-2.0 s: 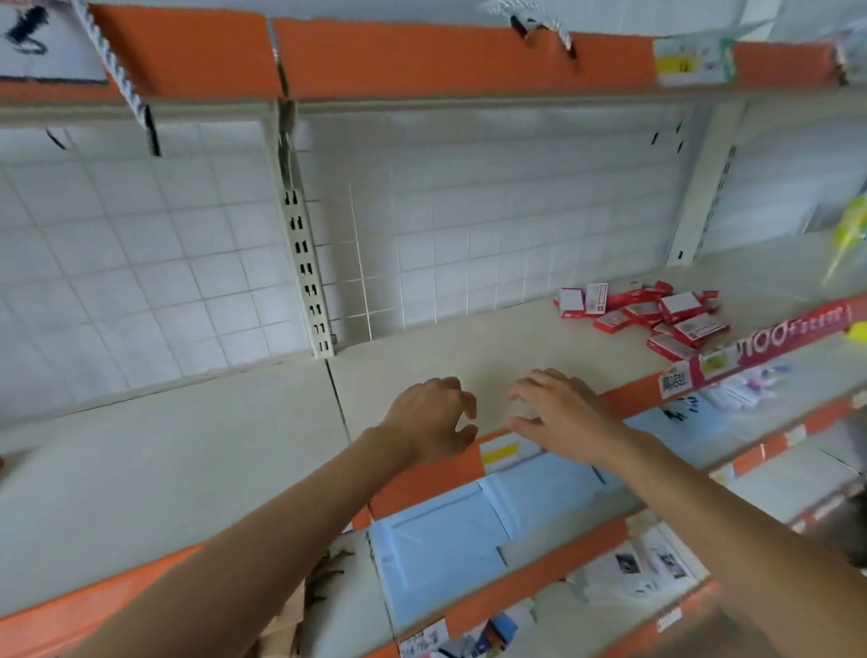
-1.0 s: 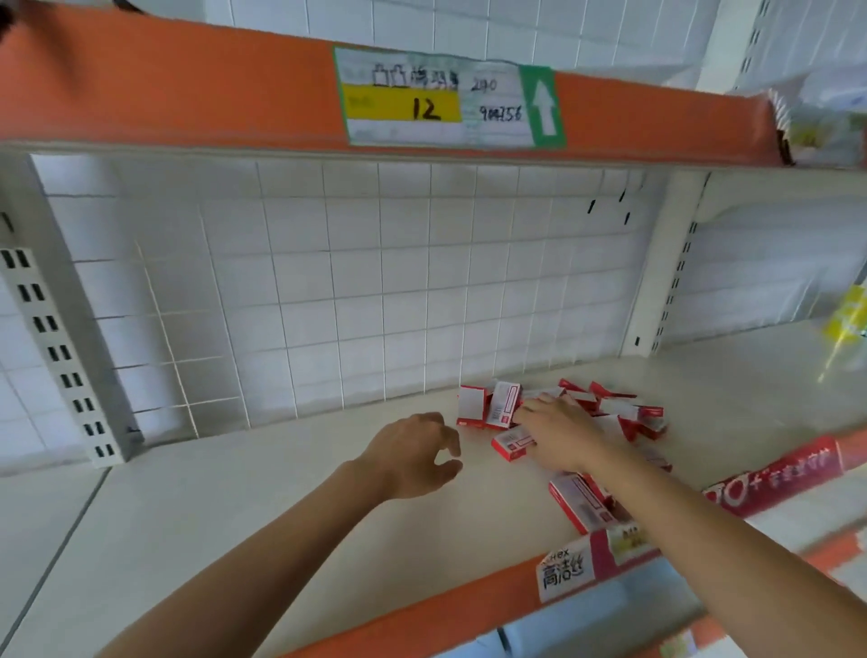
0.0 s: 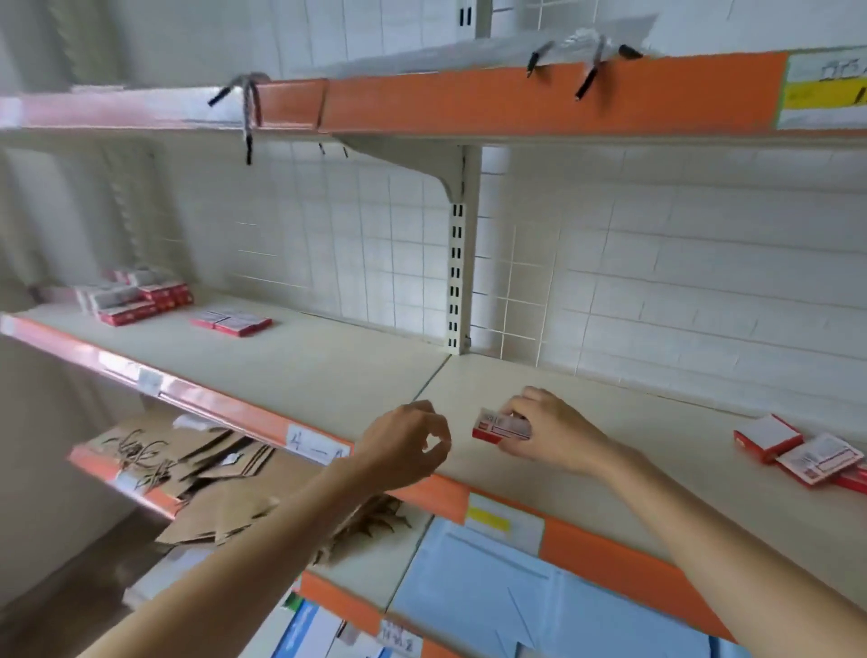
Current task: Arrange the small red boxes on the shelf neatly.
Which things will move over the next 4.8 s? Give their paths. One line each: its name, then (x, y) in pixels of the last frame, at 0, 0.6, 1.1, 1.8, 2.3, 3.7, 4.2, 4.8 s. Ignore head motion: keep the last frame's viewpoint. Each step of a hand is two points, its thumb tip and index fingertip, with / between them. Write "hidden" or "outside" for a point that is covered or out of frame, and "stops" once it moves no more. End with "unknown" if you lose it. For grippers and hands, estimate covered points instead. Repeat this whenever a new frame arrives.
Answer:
small red and white box: (501, 427) (187, 421) (227, 348) (248, 347) (245, 348) (197, 327) stops
left hand: (451, 442)/(454, 445) (132, 432)/(140, 435) (149, 363)/(159, 362) (230, 335)/(237, 341) (229, 352)/(228, 339) (198, 339)/(198, 342) (283, 362)/(293, 362) (497, 491)/(516, 485)
right hand: (499, 441)/(502, 415) (174, 429)/(188, 406) (218, 351)/(228, 335) (280, 339)/(276, 335) (273, 344)/(268, 340) (220, 327)/(233, 318) (311, 370)/(325, 356) (529, 518)/(548, 498)

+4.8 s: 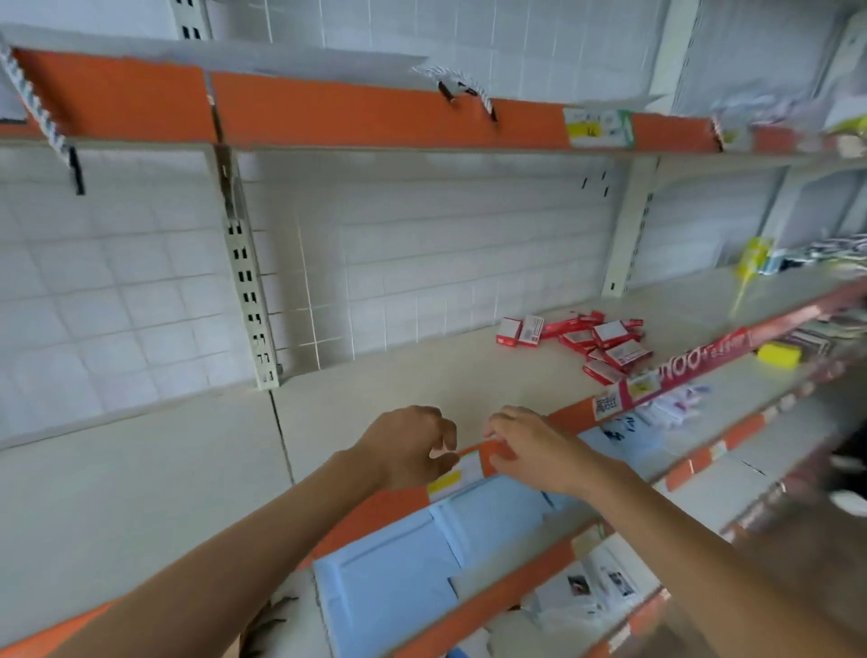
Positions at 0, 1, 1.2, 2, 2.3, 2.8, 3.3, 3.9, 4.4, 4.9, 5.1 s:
small red and white box: (601, 372) (612, 359) (597, 367) (199, 650) outside outside outside outside outside outside outside
left hand: (459, 447)/(460, 436) (573, 372)/(568, 376) (557, 385)/(552, 388) outside outside outside outside outside outside outside outside
right hand: (486, 448)/(480, 429) (593, 378)/(594, 367) (575, 383)/(574, 369) (204, 651)/(159, 613) outside outside outside (9, 520)/outside outside outside outside

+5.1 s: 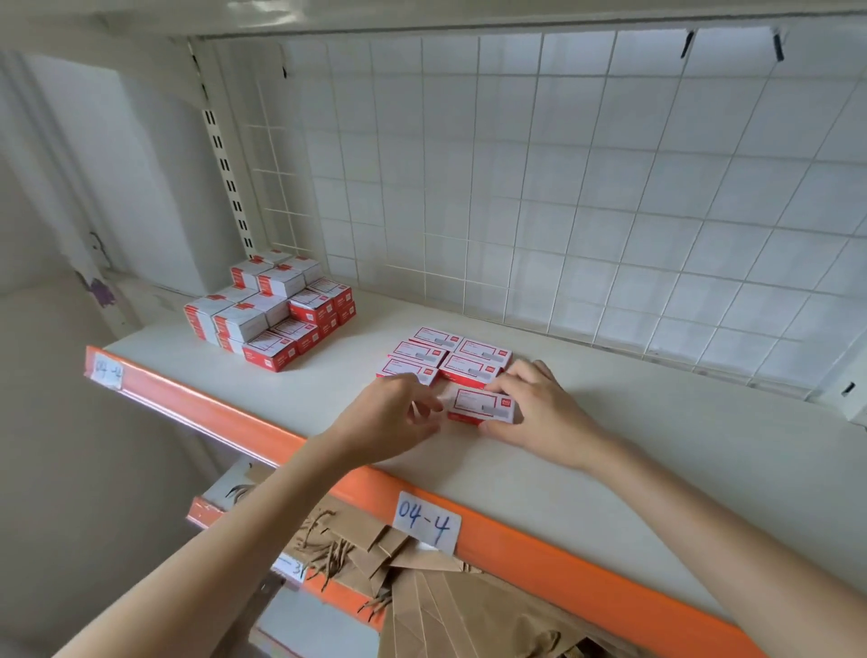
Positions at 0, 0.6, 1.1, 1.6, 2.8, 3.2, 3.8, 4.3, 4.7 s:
small red and white box: (482, 406) (459, 388) stops
left hand: (440, 416)/(442, 402) (432, 419)/(442, 412) (596, 465)/(605, 463) outside outside outside outside outside outside
right hand: (473, 419)/(481, 382) (459, 402)/(465, 371) (639, 480)/(633, 451) outside outside outside outside outside outside

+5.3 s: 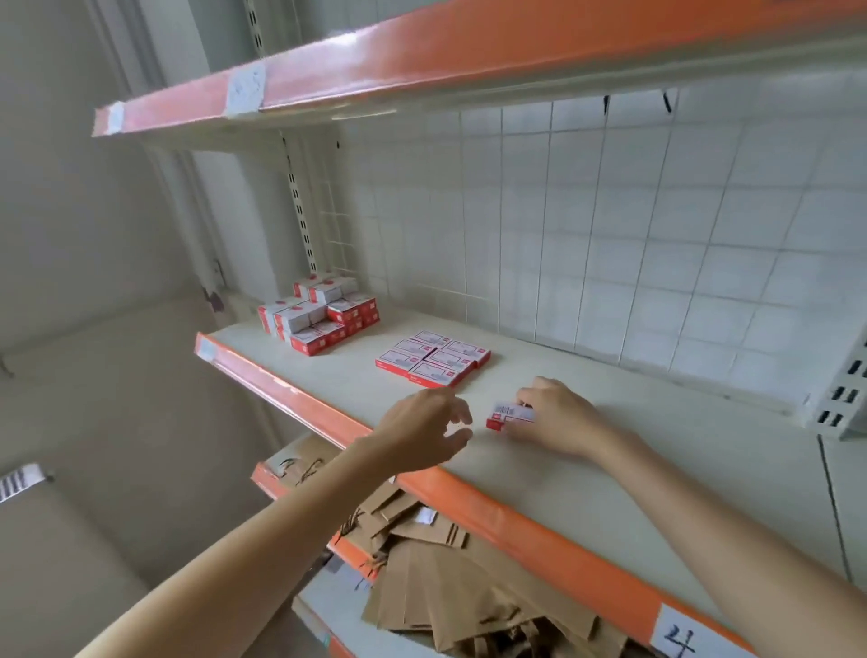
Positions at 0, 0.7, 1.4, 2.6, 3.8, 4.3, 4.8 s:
small red and white box: (511, 417) (511, 406) (505, 405) (472, 362) (425, 335) stops
left hand: (473, 424)/(474, 412) (500, 393)/(503, 402) (501, 420)/(500, 394) (444, 409)/(453, 405) (462, 418)/(471, 418) (809, 608)/(810, 615) outside
right hand: (500, 423)/(517, 413) (581, 419)/(552, 406) (569, 417)/(549, 408) (468, 377)/(480, 358) (500, 382)/(504, 369) outside outside

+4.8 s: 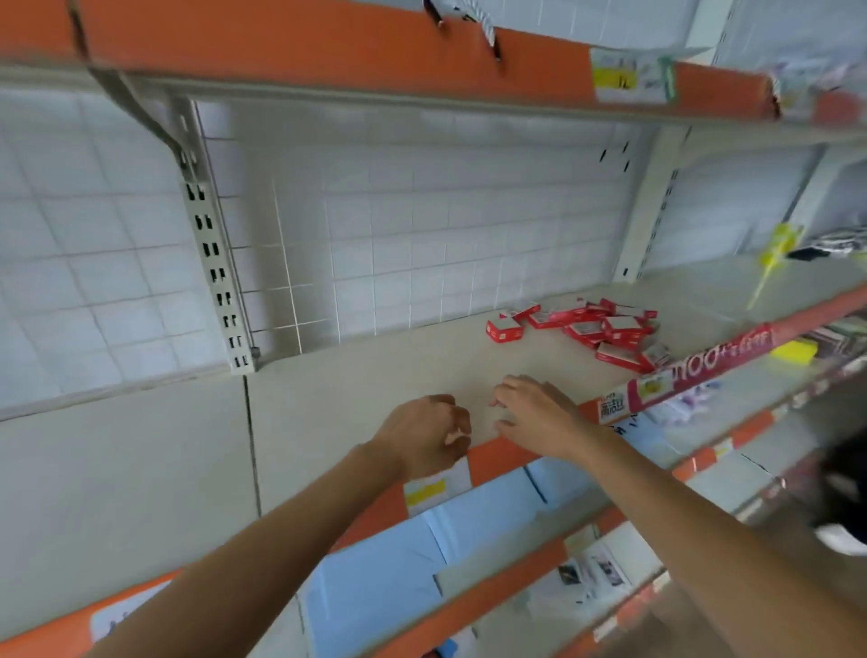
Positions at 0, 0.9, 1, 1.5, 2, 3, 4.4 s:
small red and white box: hidden (557, 312) (557, 311) (492, 339) (299, 438) outside outside
left hand: (468, 430)/(473, 422) (534, 325)/(532, 328) (534, 325)/(532, 327) (495, 366)/(490, 368) (299, 498)/(295, 491) outside outside
right hand: (493, 412)/(485, 395) (567, 308)/(566, 302) (564, 312)/(570, 308) (508, 342)/(497, 320) (324, 448)/(302, 414) outside outside

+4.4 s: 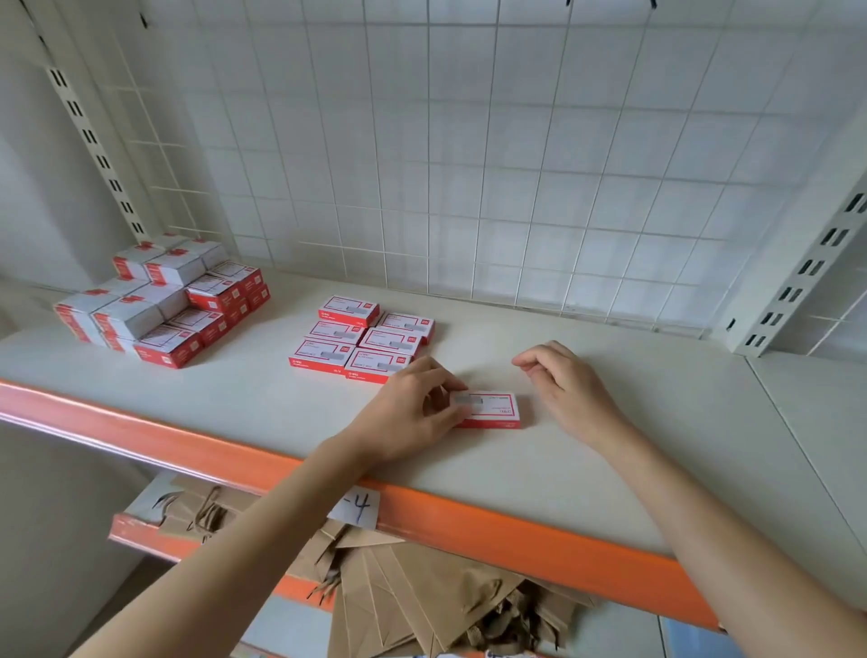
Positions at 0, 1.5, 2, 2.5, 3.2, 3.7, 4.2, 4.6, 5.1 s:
small red and white box: (485, 408) (401, 318) stops
small red and white box: hidden hidden hidden hidden hidden hidden outside outside (714, 610)
left hand: (468, 403)/(467, 389) (384, 401)/(389, 394) (482, 424)/(486, 414) outside outside outside outside outside outside
right hand: (536, 365)/(515, 364) (405, 326)/(405, 310) (508, 363)/(502, 333) outside outside outside outside outside (745, 594)/(727, 575)

